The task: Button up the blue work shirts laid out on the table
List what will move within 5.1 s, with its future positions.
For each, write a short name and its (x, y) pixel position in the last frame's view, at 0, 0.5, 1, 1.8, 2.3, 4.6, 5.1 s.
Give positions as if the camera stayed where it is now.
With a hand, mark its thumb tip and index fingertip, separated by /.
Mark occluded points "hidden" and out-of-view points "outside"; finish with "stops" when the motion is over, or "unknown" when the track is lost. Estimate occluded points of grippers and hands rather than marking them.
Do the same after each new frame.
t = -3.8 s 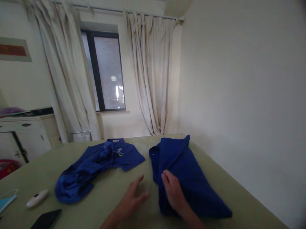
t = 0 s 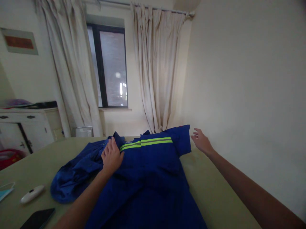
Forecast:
blue work shirt with neon yellow stripes: (146, 178) (141, 182) (142, 187) (142, 179) (142, 179) (142, 184) (143, 183)
right hand: (190, 137)/(191, 131) outside (165, 212)/(156, 202) (154, 188)/(150, 184) (152, 190)/(150, 189) (151, 194)/(150, 198) (151, 190)/(153, 194)

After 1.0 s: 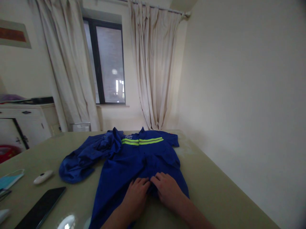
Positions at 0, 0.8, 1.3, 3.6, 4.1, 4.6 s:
blue work shirt with neon yellow stripes: (141, 169) (141, 163) stops
right hand: (160, 187)/(152, 180) (151, 170)/(148, 167) (149, 171)/(148, 171) (148, 174)/(148, 177) (148, 171)/(150, 174) (147, 177)/(146, 177)

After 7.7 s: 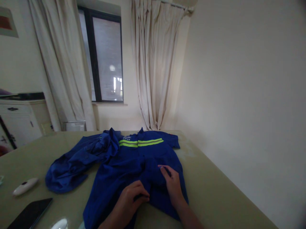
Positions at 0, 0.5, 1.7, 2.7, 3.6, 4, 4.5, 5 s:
left hand: (148, 197)/(149, 198) (145, 195)/(147, 182) (149, 190)/(149, 176) (142, 182)/(146, 181) (145, 174)/(145, 179) (144, 174)/(144, 180) (145, 179)/(148, 182) (149, 194)/(149, 193)
right hand: (161, 167)/(158, 168) (151, 181)/(151, 187) (153, 175)/(154, 175) (147, 179)/(147, 180) (146, 179)/(145, 180) (146, 179)/(145, 182) (151, 175)/(152, 178) (160, 183)/(155, 180)

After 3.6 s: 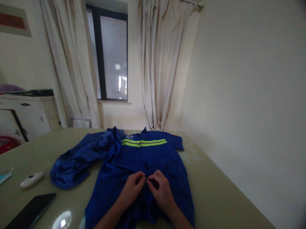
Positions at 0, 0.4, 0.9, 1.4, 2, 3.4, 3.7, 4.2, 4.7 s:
left hand: (147, 176)/(146, 181) (146, 175)/(146, 182) (146, 180)/(150, 184) (150, 197)/(151, 195) (143, 181)/(147, 173) (144, 171)/(147, 171) (145, 170)/(148, 171) (145, 167)/(148, 170) (146, 167)/(148, 170)
right hand: (148, 180)/(146, 181) (147, 181)/(146, 184) (152, 177)/(154, 180) (162, 186)/(157, 182) (155, 183)/(155, 183) (151, 172)/(148, 172) (151, 171)/(148, 173) stops

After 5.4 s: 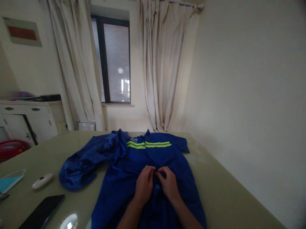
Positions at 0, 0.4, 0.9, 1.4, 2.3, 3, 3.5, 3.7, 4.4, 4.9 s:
blue work shirt with neon yellow stripes: (148, 175) (149, 174) (149, 176) (149, 183) (148, 177) stops
left hand: (153, 170)/(156, 171) (153, 174)/(155, 167) (153, 170)/(155, 174) (152, 176)/(153, 184) (151, 172)/(150, 169) (151, 171)/(155, 167) (151, 173)/(154, 167) (150, 173)/(153, 167) (151, 167)/(151, 170) (150, 167)/(151, 169)
right hand: (157, 171)/(157, 173) (158, 171)/(155, 169) (160, 172)/(156, 167) (156, 177)/(153, 171) (157, 174)/(150, 169) (156, 168)/(155, 164) (154, 171)/(152, 169) stops

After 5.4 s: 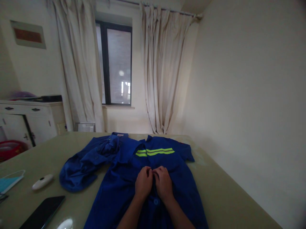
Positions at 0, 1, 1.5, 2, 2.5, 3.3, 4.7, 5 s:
blue work shirt with neon yellow stripes: (149, 179) (148, 179) (149, 182) (149, 181) (150, 181) (148, 183) (148, 186) (148, 186)
left hand: (150, 170)/(151, 170) (149, 172)/(154, 171) (147, 181)/(151, 176) (147, 172)/(149, 173) (148, 168)/(148, 168) (148, 166)/(148, 167) stops
right hand: (155, 172)/(150, 173) (161, 174)/(154, 169) (157, 173)/(155, 172) (157, 167)/(152, 163) (155, 169)/(149, 166) (156, 165)/(152, 164) (152, 168)/(149, 165) (151, 168)/(149, 167)

